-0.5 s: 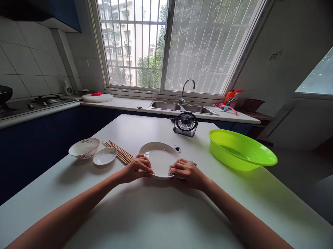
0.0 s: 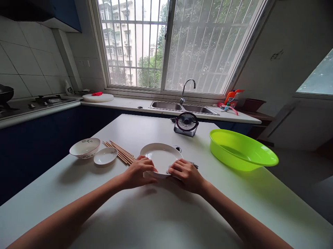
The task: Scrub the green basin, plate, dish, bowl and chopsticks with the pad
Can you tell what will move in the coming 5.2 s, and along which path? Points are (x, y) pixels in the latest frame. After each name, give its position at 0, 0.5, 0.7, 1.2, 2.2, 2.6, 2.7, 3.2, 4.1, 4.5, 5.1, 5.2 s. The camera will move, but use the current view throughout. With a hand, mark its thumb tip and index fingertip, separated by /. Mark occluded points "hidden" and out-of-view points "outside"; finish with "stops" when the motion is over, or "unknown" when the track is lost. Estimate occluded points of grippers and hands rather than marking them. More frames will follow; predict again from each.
large white plate: (161, 159) (162, 159) (161, 160) (161, 160) (161, 162) (162, 162) (162, 162) (160, 162) (158, 163) stops
grey scrubbing pad: (195, 167) (194, 168) (173, 173) (171, 172) (179, 174) (182, 174) (182, 174) (178, 173) (160, 150) (149, 151) (142, 156) (143, 156)
left hand: (157, 181)/(157, 174) (159, 178)/(160, 178) (155, 178)/(156, 176) (155, 178)/(154, 174) (154, 179)/(154, 178) (153, 177)/(153, 157) (153, 177)/(152, 154) (149, 178)/(149, 159) (148, 179)/(143, 155) (146, 177)/(140, 163) stops
right hand: (168, 175)/(169, 175) (167, 180)/(170, 179) (171, 179)/(172, 177) (170, 176)/(171, 176) (175, 177)/(177, 175) (177, 178)/(178, 176) (177, 178)/(178, 176) (174, 178)/(175, 175) (160, 151)/(156, 151) (151, 152)/(151, 154) (146, 157)/(141, 161) (148, 156)/(143, 160)

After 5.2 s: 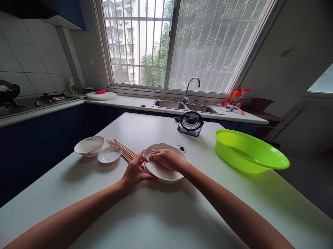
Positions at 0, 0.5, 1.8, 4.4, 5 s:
grey scrubbing pad: (151, 157) (160, 153) (156, 166) hidden (191, 181)
left hand: (155, 178)/(147, 163) (154, 177)/(147, 164) (155, 178)/(148, 165) (155, 178)/(149, 170) (156, 179)/(149, 170)
right hand: (156, 157)/(151, 161) (162, 154)/(160, 159) (159, 169)/(158, 173) unknown

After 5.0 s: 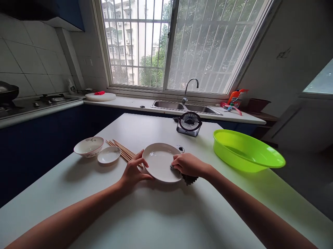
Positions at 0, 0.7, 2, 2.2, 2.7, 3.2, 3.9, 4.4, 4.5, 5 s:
large white plate: (163, 163) (163, 163) (166, 161) (167, 159) (165, 158) (163, 156) (171, 150) (167, 153) stops
grey scrubbing pad: (188, 178) (196, 188) (202, 162) (201, 163) (194, 168) (221, 177) stops
left hand: (154, 177)/(148, 169) (155, 178)/(148, 169) (156, 174)/(149, 165) (156, 171)/(150, 164) (157, 168)/(149, 161) (159, 158)/(150, 156) (160, 142)/(153, 132) (157, 137)/(154, 129) (159, 136)/(155, 128) (159, 136)/(158, 129)
right hand: (177, 165)/(179, 173) (181, 173)/(183, 181) (199, 157)/(192, 158) (201, 162)/(193, 159) (193, 171)/(189, 162) (177, 168)/(175, 154) (183, 156)/(186, 143) (182, 153)/(184, 142) (183, 152)/(184, 143) (185, 151)/(183, 143)

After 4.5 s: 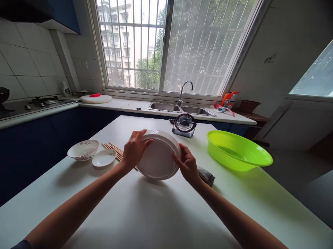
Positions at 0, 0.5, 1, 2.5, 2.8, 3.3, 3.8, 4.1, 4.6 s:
large white plate: (158, 155) (158, 156) (156, 157) (149, 156) (148, 158) (151, 158) stops
grey scrubbing pad: (205, 176) (205, 176) (205, 176) (151, 132) (154, 135) (152, 135) (166, 139) (162, 139) (166, 142)
right hand: (173, 154)/(175, 144) (175, 153)/(174, 145) (181, 152)/(178, 143) (155, 135)/(148, 129) (159, 139)/(153, 133) (156, 136)/(148, 134) (165, 142)/(160, 132) (162, 141)/(156, 132) (166, 144)/(162, 136)

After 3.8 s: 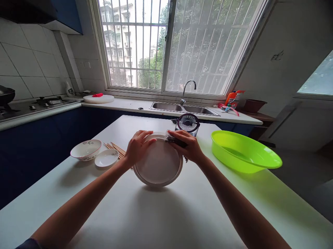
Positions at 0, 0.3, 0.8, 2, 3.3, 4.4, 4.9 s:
large white plate: (158, 160) (157, 159) (157, 158) (161, 160) (160, 158) (161, 157) (163, 155)
left hand: (154, 139)/(154, 133) (154, 138)/(153, 133) (152, 137)/(152, 133) (149, 140)/(149, 135) (145, 141)/(144, 136) (144, 143)/(142, 139) (155, 141)/(150, 130)

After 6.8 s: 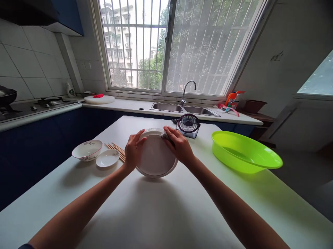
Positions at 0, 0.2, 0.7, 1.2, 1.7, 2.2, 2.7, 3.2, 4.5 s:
large white plate: (156, 153) (155, 153) (155, 152) (161, 157) (161, 160) (158, 159) (161, 158) (157, 158) (158, 158)
grey scrubbing pad: (166, 138) (169, 141) (175, 145) (177, 142) (171, 141) (173, 144) (175, 142) (176, 147) (174, 143)
left hand: (143, 137)/(143, 131) (142, 137)/(142, 131) (140, 137)/(139, 133) (152, 139)/(148, 130) (151, 139)/(150, 135) (148, 139)/(147, 136) stops
right hand: (164, 139)/(161, 127) (167, 142)/(166, 129) (172, 145)/(172, 133) (174, 144)/(171, 131) (171, 142)/(167, 132) (171, 144)/(169, 134) (172, 142)/(170, 132) (172, 147)/(171, 137) (170, 144)/(169, 134)

